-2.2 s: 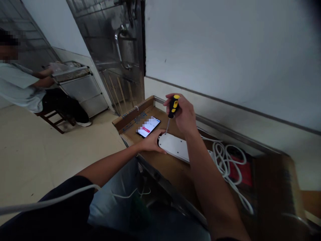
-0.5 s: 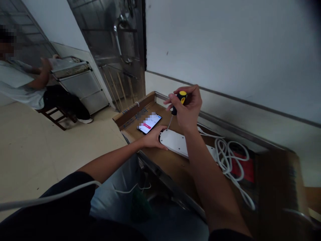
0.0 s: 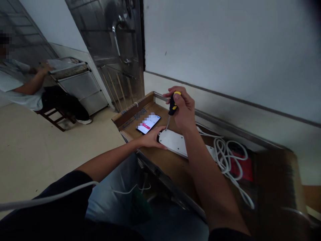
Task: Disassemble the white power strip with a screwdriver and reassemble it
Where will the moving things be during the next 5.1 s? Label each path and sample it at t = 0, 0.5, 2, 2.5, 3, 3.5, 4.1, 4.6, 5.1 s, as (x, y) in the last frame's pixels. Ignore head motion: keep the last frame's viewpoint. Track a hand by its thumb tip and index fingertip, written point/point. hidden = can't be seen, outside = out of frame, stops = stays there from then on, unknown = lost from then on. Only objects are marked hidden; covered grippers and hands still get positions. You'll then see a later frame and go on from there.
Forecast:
black and yellow screwdriver: (172, 111) (172, 110) (174, 110) (173, 110) (176, 108) (172, 109) (177, 109) (197, 124) (180, 128)
right hand: (175, 93)/(169, 96) (174, 90)/(173, 93) (183, 87)/(175, 91) (170, 95)/(177, 96) (175, 87)/(174, 95) (172, 92)/(174, 95) (175, 89)/(181, 95) (187, 99)/(196, 110) (169, 105)/(175, 114)

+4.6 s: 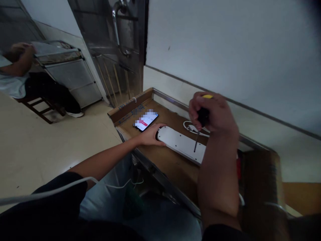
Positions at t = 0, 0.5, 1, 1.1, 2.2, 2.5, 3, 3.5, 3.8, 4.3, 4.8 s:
black and yellow screwdriver: (201, 124) (183, 127) (178, 128) (177, 128) (185, 121) (185, 118) (178, 127) (174, 130) (177, 127) (186, 116) (185, 115)
left hand: (166, 147)/(168, 127) (167, 147)/(169, 128) (166, 147)/(168, 126) (166, 147)/(168, 127) (161, 130)/(162, 128) (160, 133)/(162, 129) (161, 135)/(165, 125) (164, 131)/(166, 122) (163, 131)/(165, 123) (159, 132)/(165, 125) (158, 131)/(165, 125)
right hand: (194, 97)/(199, 109) (174, 102)/(177, 113) (170, 101)/(171, 113) (169, 102)/(170, 114) (185, 87)/(184, 101) (187, 84)/(185, 99) (172, 99)/(171, 109) (165, 106)/(166, 114) (173, 101)/(171, 110) (201, 83)/(192, 98) (207, 87)/(195, 102)

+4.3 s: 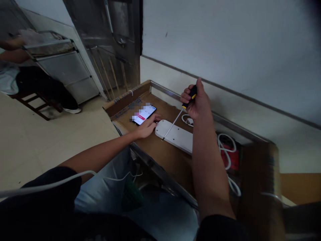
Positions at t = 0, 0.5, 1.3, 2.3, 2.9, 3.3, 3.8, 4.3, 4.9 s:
black and yellow screwdriver: (184, 108) (183, 107) (182, 108) (183, 101) (179, 104) (170, 105) stops
right hand: (200, 71)/(190, 89) (206, 76)/(193, 93) (205, 81)/(193, 95) (206, 64)/(192, 83) (196, 67)/(186, 85) (185, 70)/(172, 85) (180, 72)/(170, 79) (185, 72)/(172, 78) (204, 66)/(169, 72)

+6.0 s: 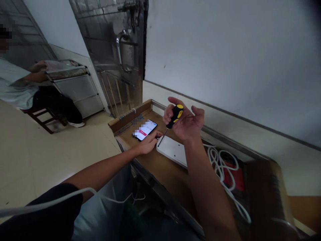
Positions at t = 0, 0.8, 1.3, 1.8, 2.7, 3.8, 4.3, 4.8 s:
right hand: (194, 103)/(169, 99) (182, 105)/(172, 106) (179, 105)/(171, 109) (169, 108)/(169, 106) (183, 100)/(169, 107) (176, 107)/(166, 109) (172, 110)/(163, 108) (169, 109)/(165, 107)

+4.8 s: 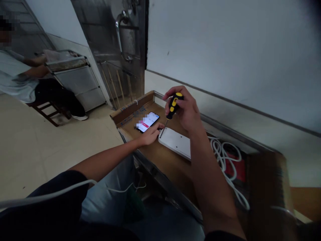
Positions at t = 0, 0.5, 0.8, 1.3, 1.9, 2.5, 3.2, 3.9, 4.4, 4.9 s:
black and yellow screwdriver: (170, 114) (170, 115) (169, 115) (169, 115) (170, 116) (169, 115) (170, 115) (167, 120) (162, 121) (169, 121)
left hand: (159, 133)/(165, 129) (159, 133)/(165, 129) (159, 134)/(166, 129) (158, 134)/(165, 129) (159, 133)/(166, 129) (163, 146)/(170, 128) (168, 150)/(171, 128) stops
right hand: (172, 97)/(168, 96) (163, 102)/(167, 91) (166, 106)/(164, 96) (163, 105)/(165, 94) (167, 109)/(170, 98) (170, 110)/(165, 92) (166, 109)/(175, 101) (177, 121)/(174, 116) (159, 79)/(172, 96) (167, 102)/(181, 109)

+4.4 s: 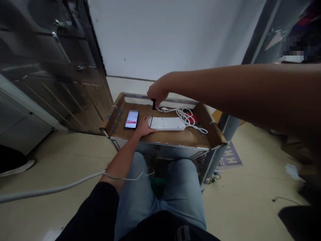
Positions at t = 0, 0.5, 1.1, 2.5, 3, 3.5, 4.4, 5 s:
black and yellow screwdriver: (153, 108) (155, 108) (153, 109) (155, 109) (156, 108) (157, 107) (159, 105) (201, 103)
right hand: (140, 82)/(153, 91) (147, 97)/(160, 97) (146, 105)/(152, 102) (146, 108)/(150, 106) unknown

